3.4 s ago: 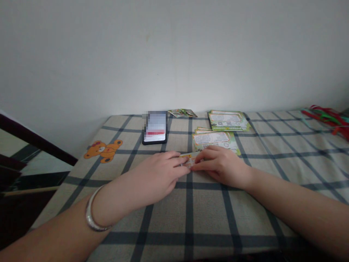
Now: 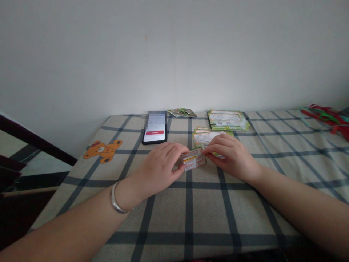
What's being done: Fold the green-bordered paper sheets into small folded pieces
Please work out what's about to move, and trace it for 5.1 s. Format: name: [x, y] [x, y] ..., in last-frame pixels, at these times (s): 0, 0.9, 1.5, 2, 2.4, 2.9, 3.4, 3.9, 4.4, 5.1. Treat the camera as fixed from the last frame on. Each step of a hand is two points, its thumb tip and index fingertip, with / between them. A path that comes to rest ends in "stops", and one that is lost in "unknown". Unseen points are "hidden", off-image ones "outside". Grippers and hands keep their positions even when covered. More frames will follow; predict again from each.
left hand: [183, 164]/[188, 155] [184, 163]/[190, 152] [183, 164]/[187, 154] [184, 162]/[189, 161] [186, 165]/[191, 163] [185, 165]/[189, 165] [188, 171]/[193, 170] [188, 172]/[194, 173] [189, 173]/[198, 170] [188, 174]/[197, 170]
right hand: [207, 155]/[203, 154] [206, 166]/[197, 163] [203, 174]/[198, 174] [206, 166]/[200, 168] [201, 159]/[200, 161] [197, 156]/[196, 157] [198, 155]/[198, 158] stops

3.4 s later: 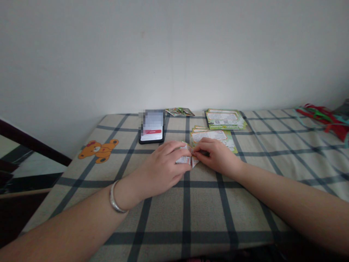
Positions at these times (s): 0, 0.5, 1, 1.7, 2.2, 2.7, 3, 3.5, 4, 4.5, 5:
left hand: [185, 169]/[190, 169] [185, 171]/[191, 172] [186, 172]/[195, 169] [185, 173]/[194, 169] [186, 174]/[195, 168] [186, 175]/[194, 168] [187, 174]/[193, 170] [186, 175]/[191, 172] stops
right hand: [195, 154]/[195, 157] [195, 154]/[196, 156] [195, 154]/[197, 157] [196, 154]/[196, 154] [199, 161]/[195, 160] [199, 164]/[197, 165] [201, 168]/[196, 168] [202, 168]/[198, 170] [203, 165]/[200, 167] [210, 160]/[209, 163] [211, 158]/[211, 160]

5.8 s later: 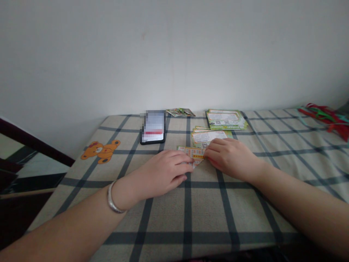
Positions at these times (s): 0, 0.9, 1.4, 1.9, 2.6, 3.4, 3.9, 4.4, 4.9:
left hand: [185, 176]/[193, 173] [188, 172]/[191, 167] [185, 166]/[183, 167] [183, 161]/[186, 163] [182, 164]/[187, 162] [178, 158]/[183, 154] [177, 156]/[183, 140] [177, 158]/[189, 147] [185, 167]/[193, 163]
right hand: [208, 157]/[210, 160] [204, 161]/[204, 160] [198, 169]/[197, 163] [200, 162]/[196, 159] [200, 161]/[195, 158] [207, 153]/[202, 152] [205, 153]/[203, 149] [204, 150]/[201, 144] [209, 149]/[202, 147]

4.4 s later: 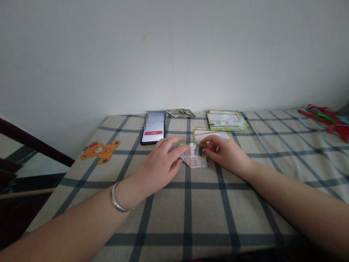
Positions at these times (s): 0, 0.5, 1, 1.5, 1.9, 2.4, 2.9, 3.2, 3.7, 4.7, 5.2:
left hand: [178, 158]/[190, 148] [185, 168]/[194, 164] [185, 169]/[193, 164] [185, 171]/[194, 168] [185, 173]/[195, 171] [185, 172]/[195, 171] [186, 172]/[197, 167] [185, 173]/[196, 167] [185, 173]/[196, 168] [186, 173]/[198, 167] [188, 175]/[195, 169]
right hand: [205, 150]/[201, 145] [209, 150]/[202, 148] [212, 162]/[200, 162] [207, 164]/[204, 165] [201, 159]/[198, 159] [197, 156]/[194, 157] [199, 156]/[198, 154] [203, 160]/[200, 159] [202, 160]/[197, 159] [202, 159]/[194, 158] [203, 166]/[198, 166]

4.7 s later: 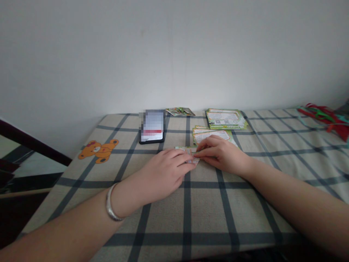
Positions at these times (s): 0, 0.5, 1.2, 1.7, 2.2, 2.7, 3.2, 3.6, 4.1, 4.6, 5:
left hand: [185, 172]/[197, 166] [187, 175]/[194, 168] [190, 180]/[193, 171] [191, 181]/[193, 171] [190, 180]/[195, 168] [186, 174]/[195, 167] [186, 178]/[190, 170] [187, 175]/[186, 170] [184, 169]/[183, 163] [179, 164]/[175, 159] [181, 164]/[181, 159]
right hand: [201, 158]/[193, 157] [202, 165]/[197, 165] [202, 167]/[199, 169] [205, 165]/[202, 165] [209, 158]/[210, 160] [212, 155]/[213, 158] [203, 167]/[199, 167] [204, 169]/[195, 168] [205, 171]/[192, 168] [206, 171]/[192, 169] [204, 167]/[192, 167]

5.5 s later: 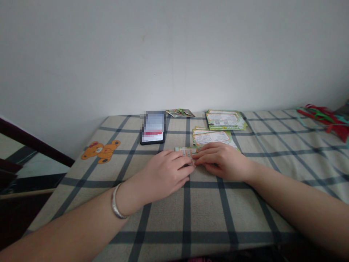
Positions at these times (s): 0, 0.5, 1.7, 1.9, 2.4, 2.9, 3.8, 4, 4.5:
left hand: [188, 177]/[195, 169] [191, 183]/[196, 168] [187, 174]/[186, 157] [183, 173]/[190, 157] [180, 168]/[191, 162] [182, 168]/[185, 165] [186, 169]/[186, 168] [185, 165]/[183, 167] [187, 166]/[181, 166]
right hand: [204, 166]/[194, 167] [205, 156]/[196, 147] [205, 159]/[196, 156] [204, 158]/[195, 149] [203, 166]/[198, 164] [199, 170]/[199, 169] [201, 173]/[196, 169] [198, 171]/[195, 167] [197, 161]/[197, 165]

